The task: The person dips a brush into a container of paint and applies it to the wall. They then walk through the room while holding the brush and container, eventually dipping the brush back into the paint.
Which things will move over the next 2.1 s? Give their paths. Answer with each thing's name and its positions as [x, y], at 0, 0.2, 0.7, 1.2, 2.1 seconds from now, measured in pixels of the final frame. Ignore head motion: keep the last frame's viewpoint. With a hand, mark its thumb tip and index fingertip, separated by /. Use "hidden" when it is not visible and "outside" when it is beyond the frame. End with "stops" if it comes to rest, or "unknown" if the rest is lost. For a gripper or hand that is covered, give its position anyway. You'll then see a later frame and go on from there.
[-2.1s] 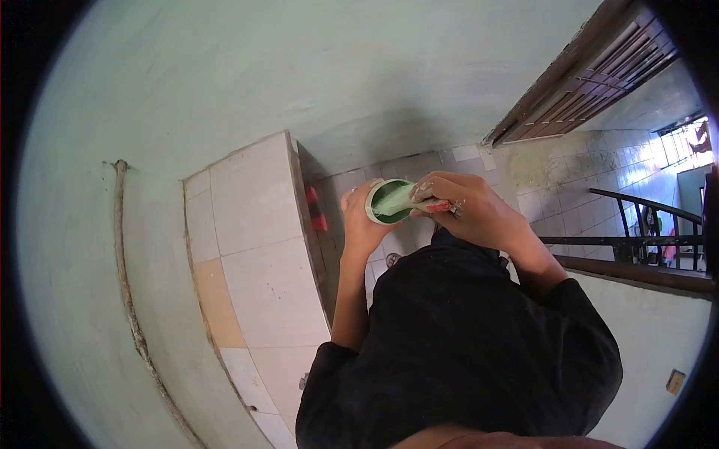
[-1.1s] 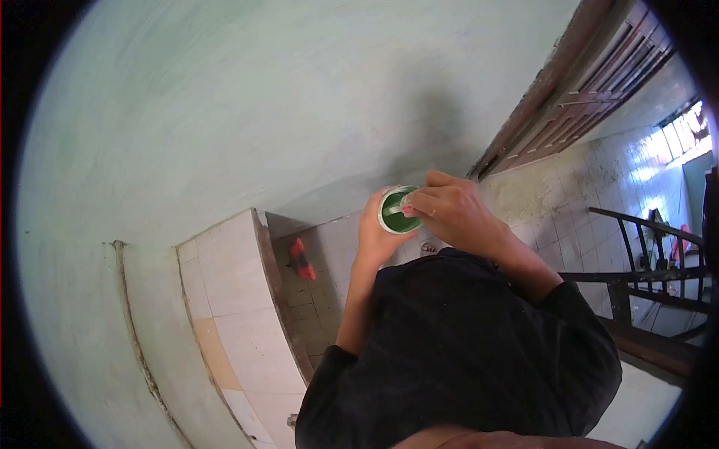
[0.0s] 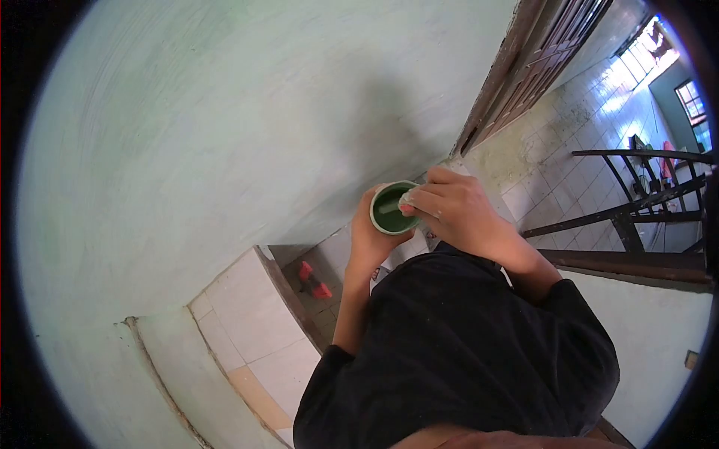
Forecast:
small white paint container: [395, 208] [392, 199] [395, 195] [388, 192] [383, 206]
wide paintbrush: [402, 204] [408, 212] [415, 212] [420, 205] [436, 160]
left hand: [414, 227]/[389, 189] [414, 226]/[387, 189] [411, 223]/[383, 181] [410, 216]/[379, 183] [404, 229]/[374, 195]
right hand: [422, 215]/[417, 206] [436, 233]/[434, 221] [453, 249]/[449, 238] [460, 251]/[459, 242] [493, 166]/[473, 165]

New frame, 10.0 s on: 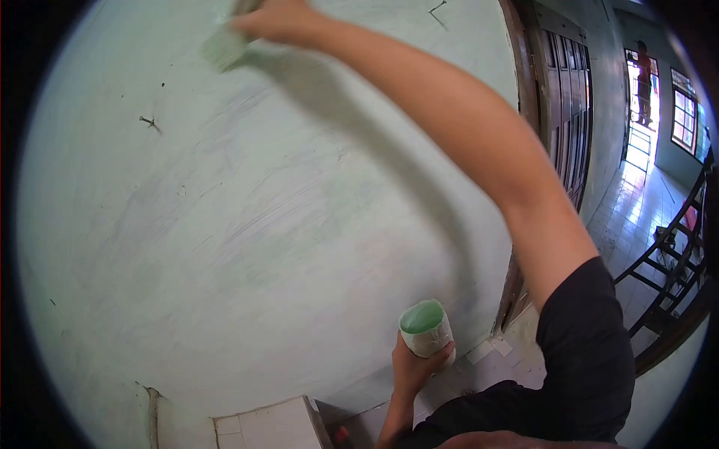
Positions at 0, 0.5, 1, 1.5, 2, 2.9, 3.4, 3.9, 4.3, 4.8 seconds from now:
small white paint container: [426, 329] [410, 340] [425, 335] [395, 370] [394, 378] [424, 361] [427, 357] [425, 360] [438, 353] [438, 352]
wide paintbrush: [234, 31] [314, 19] [396, 23] [417, 243] [422, 206] [471, 169] [440, 187] [461, 151] [492, 163] [446, 192]
left hand: [451, 343]/[423, 323] [435, 354]/[407, 333] [448, 351]/[423, 327] [418, 381]/[391, 363] [419, 389]/[390, 372] [446, 374]/[423, 355] [450, 369]/[426, 352] [447, 371]/[423, 355] [459, 365]/[439, 347] [461, 363]/[439, 346]
right hand: [235, 23]/[238, 12] outside [404, 9]/[411, 11] [433, 265]/[434, 265] [421, 213]/[423, 213] [473, 171]/[479, 173] [438, 195]/[438, 189] [462, 167]/[460, 161] [495, 163]/[498, 165] [446, 197]/[453, 200]

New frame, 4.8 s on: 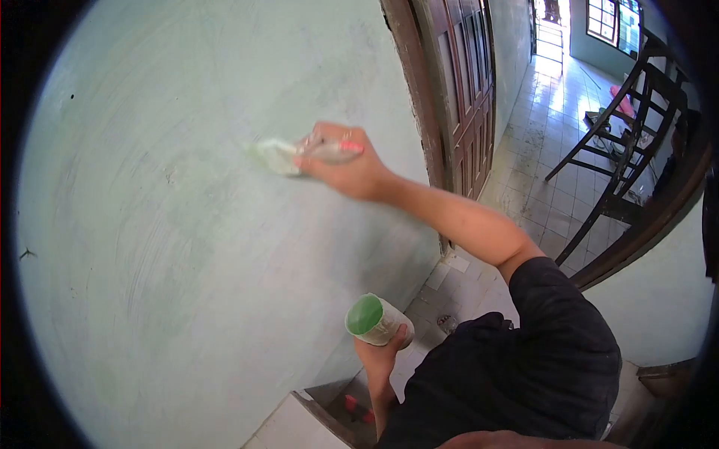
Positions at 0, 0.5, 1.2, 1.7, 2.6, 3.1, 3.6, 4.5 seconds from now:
small white paint container: [376, 321] [371, 332] [379, 324] [381, 324] [440, 312] [491, 271] [509, 240] [518, 178]
wide paintbrush: [299, 155] [315, 103] [323, 98] [408, 87] [502, 253] [546, 230] [554, 210] [557, 175]
left hand: [405, 326]/[376, 313] [399, 335]/[368, 325] [406, 329]/[377, 318] [408, 329]/[374, 317] [458, 330]/[435, 306] [507, 288]/[489, 262] [526, 255]/[508, 236] [528, 192]/[517, 175]
right hand: [300, 161]/[312, 161] [316, 116]/[316, 117] [327, 113]/[323, 112] [402, 95]/[403, 98] [504, 248]/[508, 248] [547, 223]/[551, 228] [551, 206]/[557, 210] [571, 175]/[567, 178]

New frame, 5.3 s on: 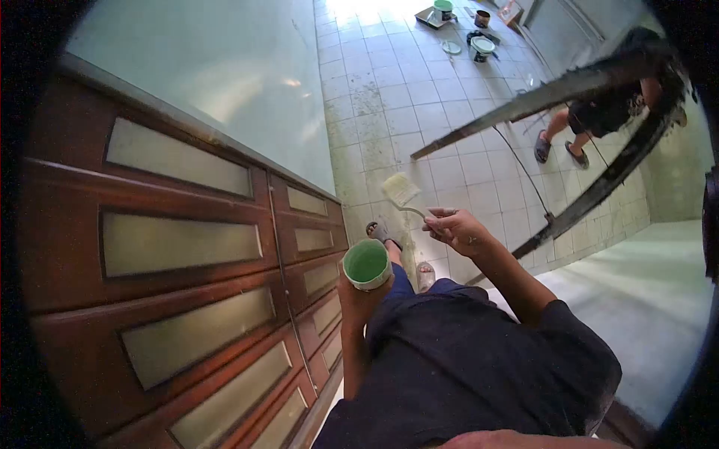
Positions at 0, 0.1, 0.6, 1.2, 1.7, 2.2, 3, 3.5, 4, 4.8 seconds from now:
small white paint container: [367, 265] [353, 232] [323, 112] [340, 18] outside outside outside outside outside outside
wide paintbrush: [410, 201] [403, 179] [383, 79] outside outside outside outside outside outside outside
left hand: [392, 277]/[363, 254] [376, 247]/[348, 222] [338, 120]/[319, 107] [352, 20]/[338, 16] outside outside outside outside outside outside
right hand: [429, 217]/[424, 215] [418, 194]/[413, 193] [390, 91]/[387, 91] outside/[377, 5] outside outside outside outside outside outside

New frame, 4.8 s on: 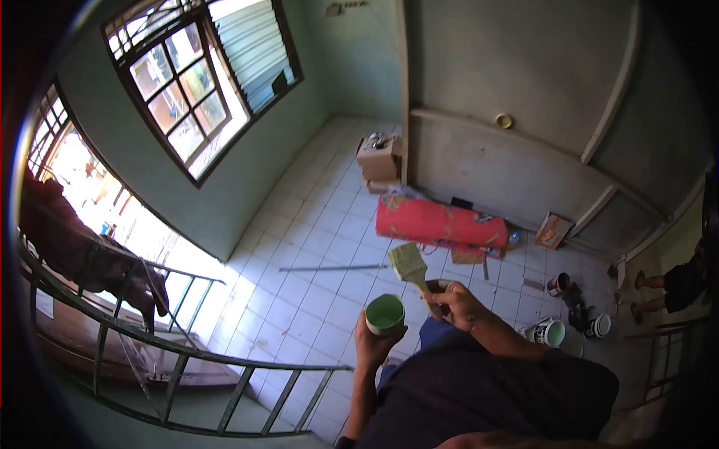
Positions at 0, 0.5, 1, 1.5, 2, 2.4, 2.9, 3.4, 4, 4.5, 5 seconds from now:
small white paint container: [385, 315] [320, 275] [312, 198] [311, 178] [275, 174] [262, 170] [260, 142] [267, 118] [276, 105] [286, 112] [295, 135]
wide paintbrush: [416, 276] [335, 233] [333, 165] [332, 158] [291, 159] [274, 145] [269, 120] [277, 99] [281, 90] [286, 107] [296, 150]
left hand: [405, 328]/[382, 309] [336, 283]/[319, 270] [324, 208]/[318, 195] [313, 191]/[317, 179] [277, 186]/[282, 176] [264, 178]/[266, 169] [266, 144]/[262, 139] [272, 120]/[270, 116] [272, 109]/[277, 104] [277, 117]/[292, 110] [284, 140]/[301, 135]
right hand: [425, 295]/[422, 295] [342, 246]/[338, 247] [331, 176]/[331, 175] [321, 168]/[326, 165] [282, 168]/[287, 166] [269, 153]/[271, 152] [269, 122]/[270, 124] [276, 100]/[277, 103] [273, 95]/[277, 95] [276, 110]/[281, 112] [283, 151]/[289, 156]

